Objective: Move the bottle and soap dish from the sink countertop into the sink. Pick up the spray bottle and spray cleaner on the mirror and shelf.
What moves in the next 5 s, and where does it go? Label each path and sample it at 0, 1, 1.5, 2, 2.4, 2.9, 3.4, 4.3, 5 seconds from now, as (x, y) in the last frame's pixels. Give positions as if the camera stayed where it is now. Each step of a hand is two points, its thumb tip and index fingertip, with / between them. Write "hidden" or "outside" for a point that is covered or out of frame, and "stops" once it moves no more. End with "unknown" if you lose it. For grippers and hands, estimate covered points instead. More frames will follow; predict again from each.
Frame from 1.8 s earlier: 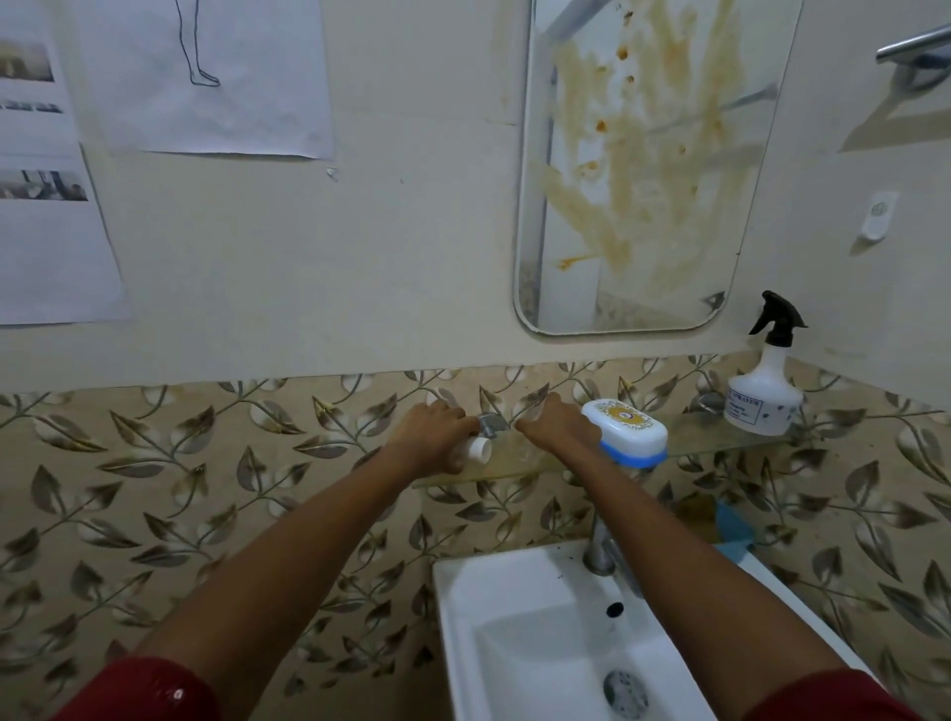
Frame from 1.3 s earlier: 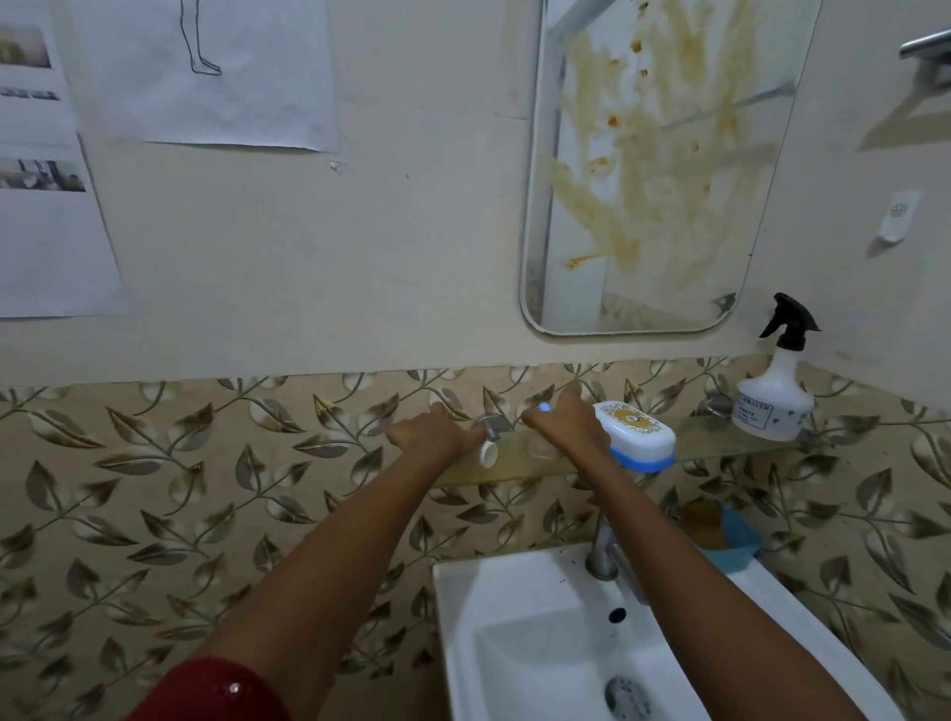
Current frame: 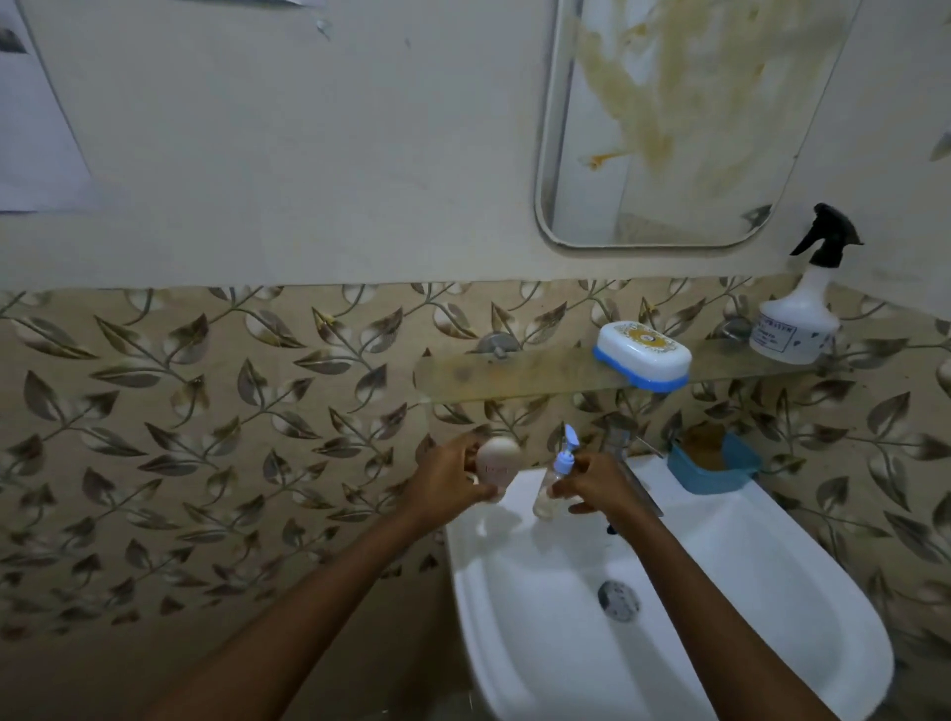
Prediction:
small white roll-on bottle: (498, 462) (477, 478) (477, 477) hidden hidden hidden hidden hidden hidden
small clear bottle with blue nozzle: (556, 476) (530, 473) stops
white and blue soap dish: (642, 355) (642, 355) (642, 355) (642, 355) (640, 353) (654, 359) (600, 475) (571, 471) (602, 439)
left hand: (498, 495)/(491, 450) (489, 502)/(472, 477) (493, 499)/(473, 466) (507, 442)/(520, 441) (529, 426)/(545, 421) (528, 437)/(545, 434) (516, 441)/(531, 435) (539, 435)/(552, 441) (668, 290)/(683, 291)
right hand: (550, 490)/(551, 473) (525, 490)/(528, 474) (521, 500)/(530, 472) (633, 441)/(619, 441) (644, 363)/(695, 328) (645, 374)/(691, 349) (584, 495)/(634, 476) (583, 481)/(599, 470) (840, 295)/(841, 307)

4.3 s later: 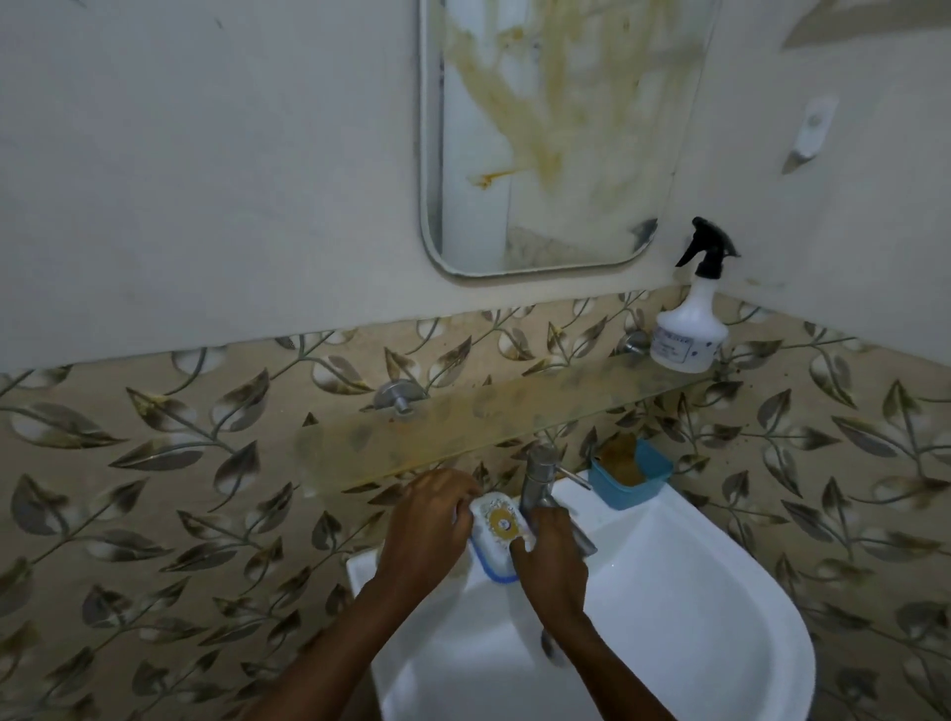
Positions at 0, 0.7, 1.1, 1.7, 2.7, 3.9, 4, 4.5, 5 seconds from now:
white spray bottle with black trigger: (692, 320) (692, 320) (690, 324) (698, 319) (631, 243) (798, 14) (797, 8) (791, 7) (742, 84)
left hand: (460, 501)/(475, 502) (582, 324)/(597, 324) (566, 301)/(584, 301) (544, 301)/(567, 298) (685, 306)/(621, 214) (395, 44)/outside (394, 43)/outside stops
right hand: (514, 534)/(528, 516) (731, 310)/(735, 322) (704, 279)/(711, 276) (710, 264)/(720, 263) (629, 92)/(623, 81) outside outside outside outside

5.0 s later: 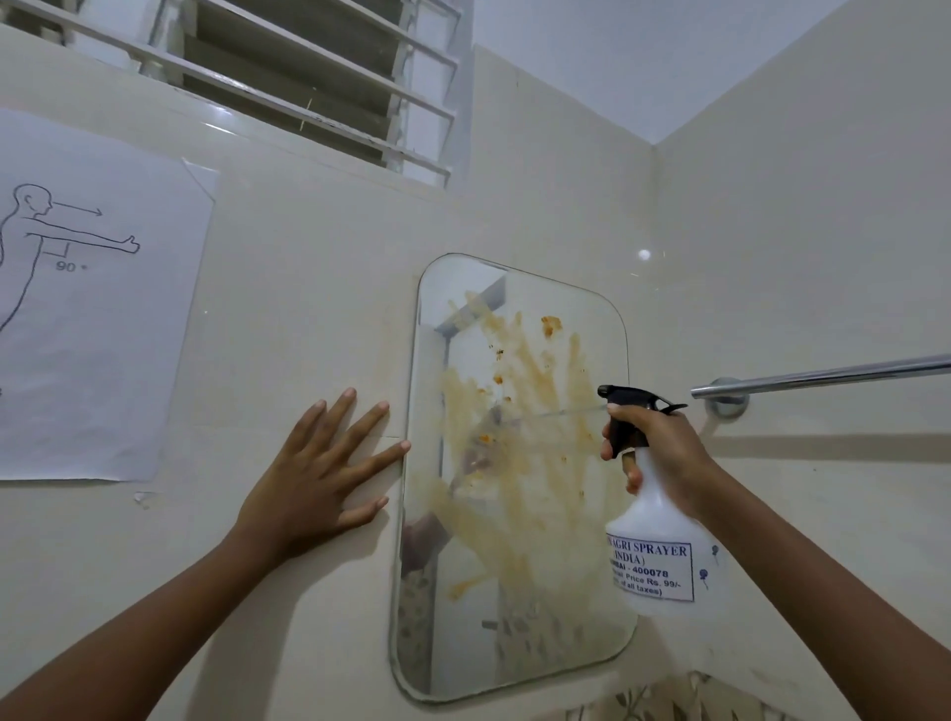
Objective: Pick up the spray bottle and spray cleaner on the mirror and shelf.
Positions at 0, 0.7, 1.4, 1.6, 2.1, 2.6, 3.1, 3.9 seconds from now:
white spray bottle with black trigger: (660, 532) (688, 615) (718, 707) outside outside outside (725, 546) outside
left hand: (382, 491)/(400, 432) (382, 490)/(400, 431) (382, 491)/(400, 430) (382, 490)/(401, 429) (383, 488)/(403, 429) (381, 488)/(403, 429) (382, 489)/(402, 430) outside/(358, 676)
right hand: (607, 409)/(601, 435) (632, 476)/(626, 500) (635, 545)/(626, 572) (595, 563)/(594, 598) (654, 632)/(647, 664) (648, 625)/(638, 647) (675, 414)/(671, 443) outside

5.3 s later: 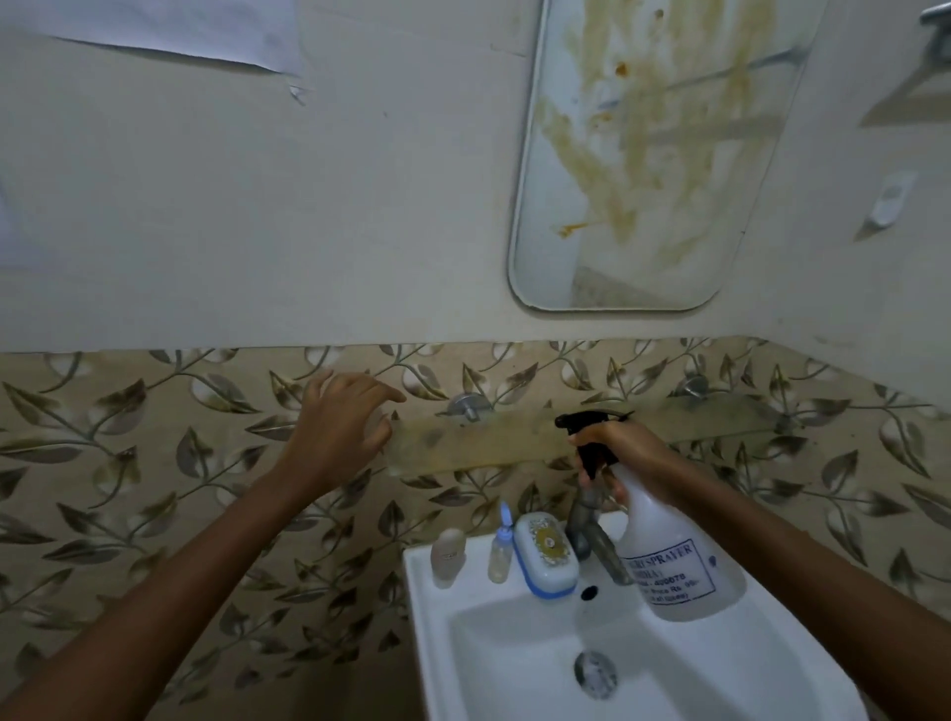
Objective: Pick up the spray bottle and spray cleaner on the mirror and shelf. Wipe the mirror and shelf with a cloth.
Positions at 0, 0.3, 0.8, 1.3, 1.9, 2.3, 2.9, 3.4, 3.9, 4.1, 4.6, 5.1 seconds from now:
white spray bottle with black trigger: (666, 540) (789, 538) (838, 511) (826, 532) (762, 576) (698, 567) (638, 503) (649, 483) stops
tan cleaning cloth: (674, 498) (674, 498) (674, 498) (674, 498) (674, 498) (674, 498) (674, 498) (674, 498) (668, 498) (666, 498) (660, 498) (694, 479)
left hand: (392, 416)/(400, 405) (446, 414)/(454, 405) (504, 416)/(509, 405) (509, 420)/(515, 408) (526, 431)/(537, 418) (594, 454)/(615, 459) (590, 516)/(608, 526) (636, 521)/(652, 517) (650, 515)/(666, 520) (647, 512)/(663, 518) (638, 512)/(656, 518) (646, 510)/(663, 516)
right hand: (575, 440)/(569, 455) (694, 445)/(683, 462) (779, 437)/(767, 443) (756, 454)/(747, 470) (696, 498)/(686, 503) (682, 501)/(700, 538) (629, 467)/(635, 475) (697, 501)/(691, 507) (652, 489)/(651, 499) (654, 485)/(654, 495) (667, 487)/(665, 489) (720, 470)/(725, 466)

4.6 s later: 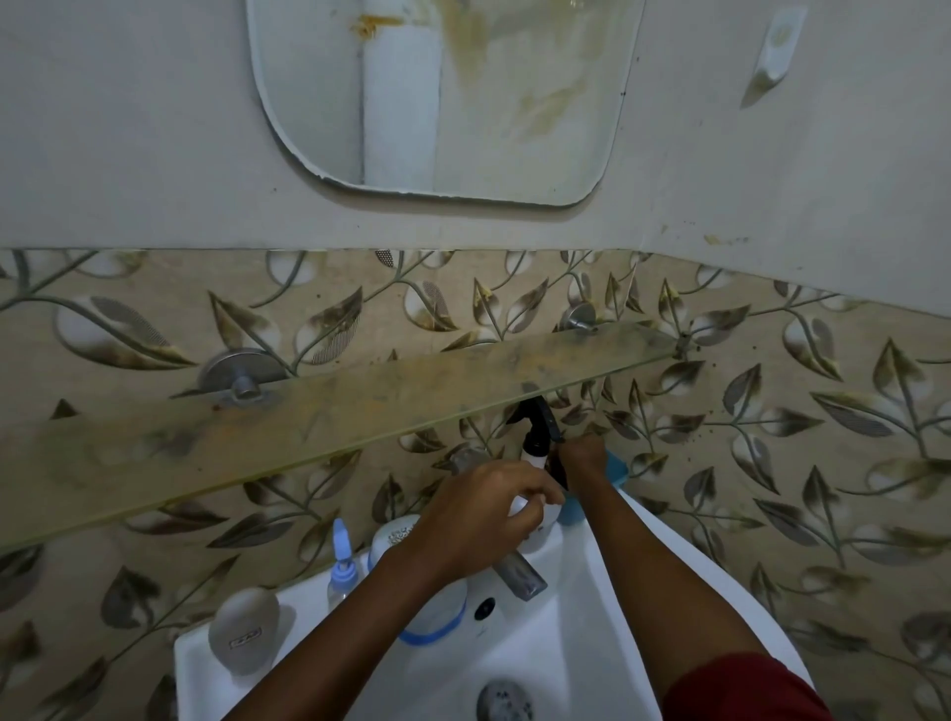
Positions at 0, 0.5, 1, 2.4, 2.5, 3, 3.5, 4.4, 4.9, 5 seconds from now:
tan cleaning cloth: (562, 464) (601, 431) (820, 440) outside outside outside outside outside outside outside
left hand: (540, 493)/(564, 496) (550, 488)/(573, 492) (639, 422)/(653, 435) outside outside outside outside outside outside outside
right hand: (564, 447)/(562, 450) (621, 415)/(625, 410) (799, 433)/(765, 412) (518, 23)/(525, 30) outside outside (261, 23)/outside outside outside outside

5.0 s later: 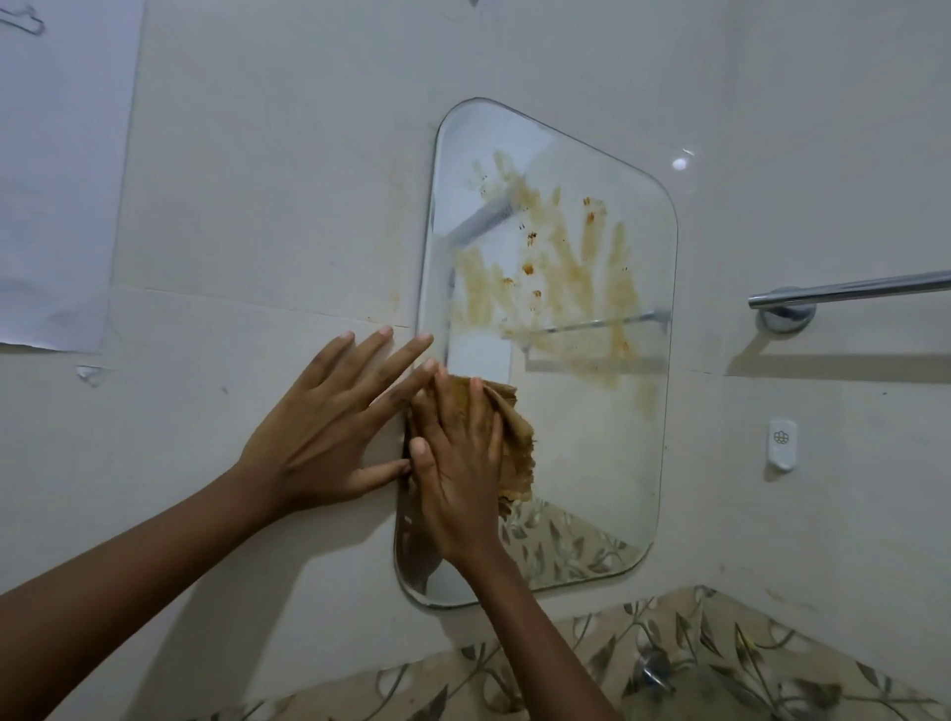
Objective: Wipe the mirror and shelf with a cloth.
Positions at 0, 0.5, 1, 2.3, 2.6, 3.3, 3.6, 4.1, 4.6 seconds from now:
tan cleaning cloth: (478, 440) (534, 510) (640, 422) (637, 412) (647, 294) (491, 257) (591, 344) (620, 228) (478, 285)
left hand: (412, 459)/(424, 355) (414, 461)/(416, 365) (412, 464)/(418, 364) (418, 465)/(406, 360) stops
right hand: (423, 430)/(425, 373) (498, 508)/(516, 455) (645, 367)/(670, 364) (623, 370)/(649, 352) (641, 246)/(661, 231) (436, 248)/(441, 187) (558, 334)/(573, 290) (601, 179)/(627, 159) (427, 280)/(427, 220)

